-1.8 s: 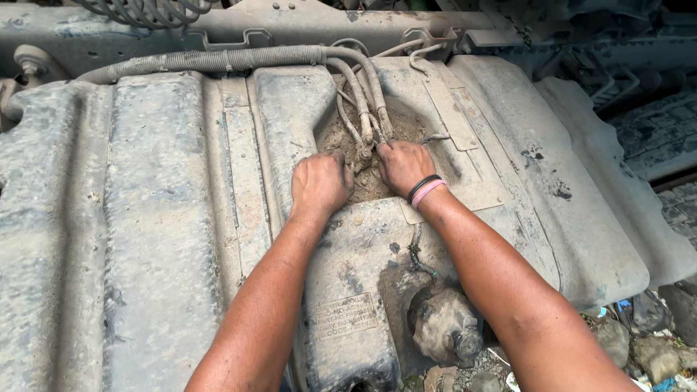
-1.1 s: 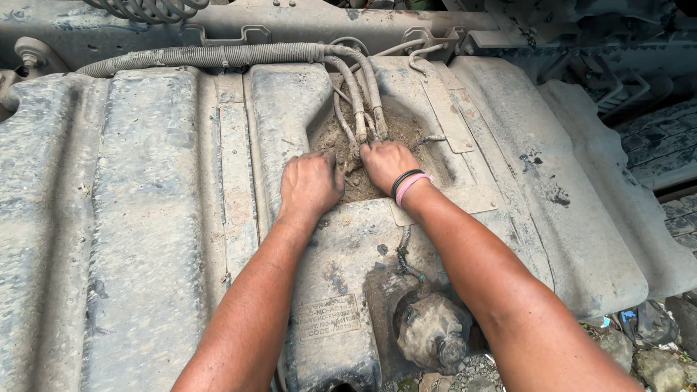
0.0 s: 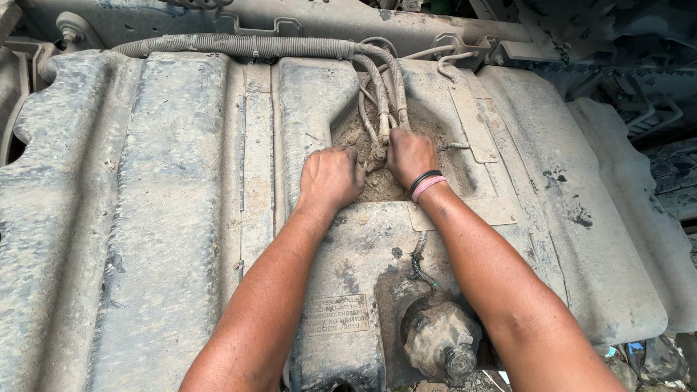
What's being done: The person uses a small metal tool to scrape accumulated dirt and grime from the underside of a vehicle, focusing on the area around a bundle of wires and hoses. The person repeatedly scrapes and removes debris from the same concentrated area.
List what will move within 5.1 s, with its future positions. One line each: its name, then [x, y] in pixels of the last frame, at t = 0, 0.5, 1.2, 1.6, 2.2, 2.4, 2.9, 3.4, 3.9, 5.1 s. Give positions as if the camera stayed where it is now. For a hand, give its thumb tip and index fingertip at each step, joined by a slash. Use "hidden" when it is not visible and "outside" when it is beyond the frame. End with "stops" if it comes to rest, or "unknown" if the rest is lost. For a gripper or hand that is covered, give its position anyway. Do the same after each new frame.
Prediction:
small thin metal scraping tool: hidden [394, 128] [398, 143] hidden hidden hidden hidden hidden hidden [392, 149]
right hand: [398, 142]/[399, 149] [405, 105]/[407, 100] [403, 149]/[408, 154] [403, 139]/[401, 140] [399, 149]/[398, 148] [401, 142]/[402, 141] [406, 154]/[408, 156] [386, 152]/[388, 154] [405, 154]/[400, 147] [397, 152]/[400, 157]

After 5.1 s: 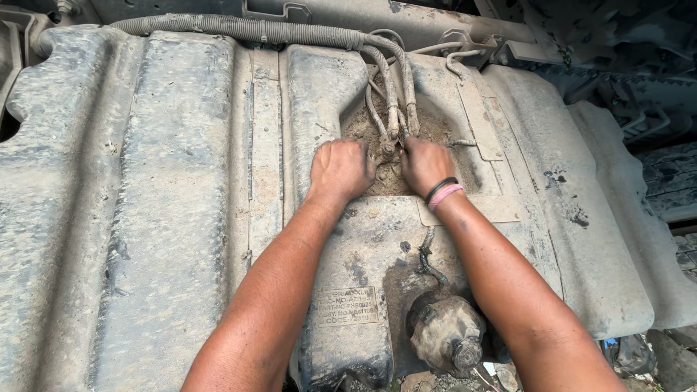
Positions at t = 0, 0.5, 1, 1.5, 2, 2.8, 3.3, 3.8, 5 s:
small thin metal scraping tool: [401, 145] [402, 141] hidden hidden hidden [422, 142] [424, 137] hidden [425, 126]
left hand: [364, 159]/[354, 162] [363, 161]/[354, 164] [360, 161]/[351, 164] [365, 160]/[356, 161] [358, 161]/[354, 164] [370, 158]/[356, 159] [374, 153]/[353, 161] [372, 152]/[357, 158] [402, 103]/[404, 89]
right hand: [406, 149]/[409, 154] [406, 150]/[410, 159] [409, 147]/[412, 153] [402, 138]/[411, 139] [446, 101]/[447, 108] [439, 147]/[434, 143] [430, 141]/[422, 136] [424, 126]/[421, 122] [426, 128]/[423, 123]

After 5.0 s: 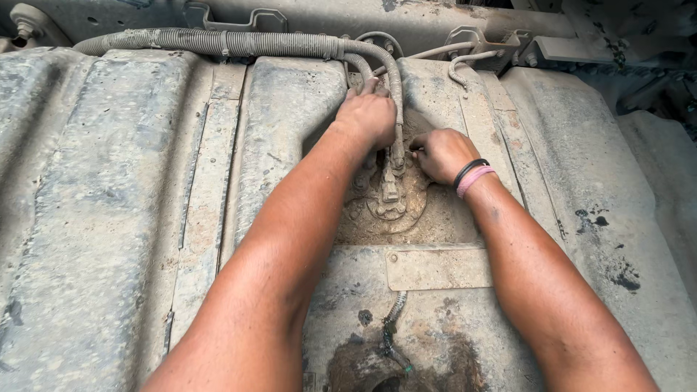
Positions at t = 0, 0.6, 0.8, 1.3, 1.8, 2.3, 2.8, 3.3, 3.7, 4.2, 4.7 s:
left hand: [380, 126]/[386, 107] [378, 126]/[380, 112] [376, 118]/[376, 112] [398, 136]/[384, 111] [400, 137]/[387, 121] [394, 139]/[378, 123] [373, 136]/[384, 107] [375, 133]/[379, 114] [378, 123]/[378, 121] [365, 129]/[378, 116] [369, 139]/[381, 117]

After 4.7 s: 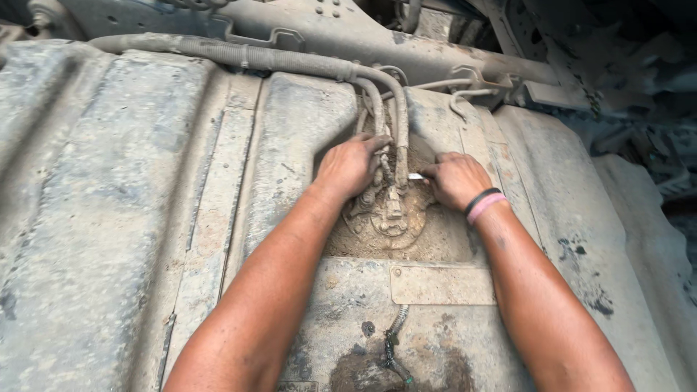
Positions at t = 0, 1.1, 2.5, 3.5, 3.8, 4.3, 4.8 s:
small thin metal scraping tool: [416, 176] [410, 177] [411, 179] [412, 163] [428, 164] [410, 166] [392, 168]
right hand: [429, 180]/[423, 175] [412, 180]/[412, 173] [417, 182]/[411, 177] [424, 167]/[421, 168] [449, 169]/[448, 165] [390, 169]/[399, 174] [417, 163]/[418, 162]

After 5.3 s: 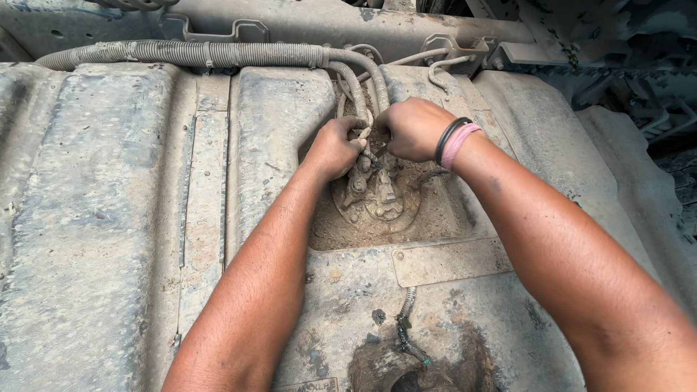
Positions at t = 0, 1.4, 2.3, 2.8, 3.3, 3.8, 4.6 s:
right hand: [396, 143]/[385, 135] [385, 156]/[377, 154] [382, 147]/[383, 149] [379, 154]/[382, 154] [377, 145]/[379, 147] [381, 146]/[383, 147] [379, 153]/[379, 150]

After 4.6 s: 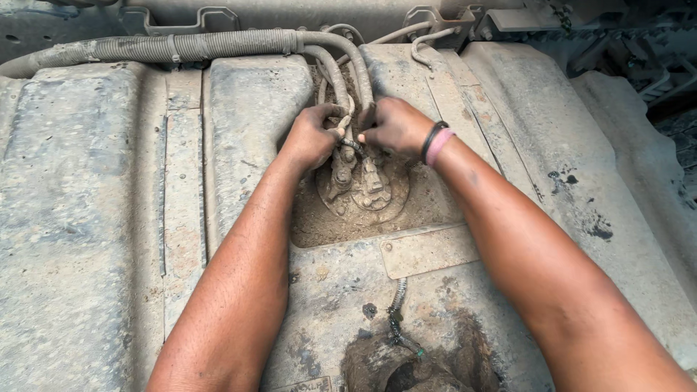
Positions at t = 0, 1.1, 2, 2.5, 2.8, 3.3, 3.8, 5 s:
right hand: [361, 137]/[361, 134] [365, 124]/[362, 122] [363, 122]/[366, 116] [364, 117]/[365, 106] [365, 122]/[367, 121] [364, 109]/[367, 117] [361, 107]/[360, 104] [385, 122]/[385, 130]

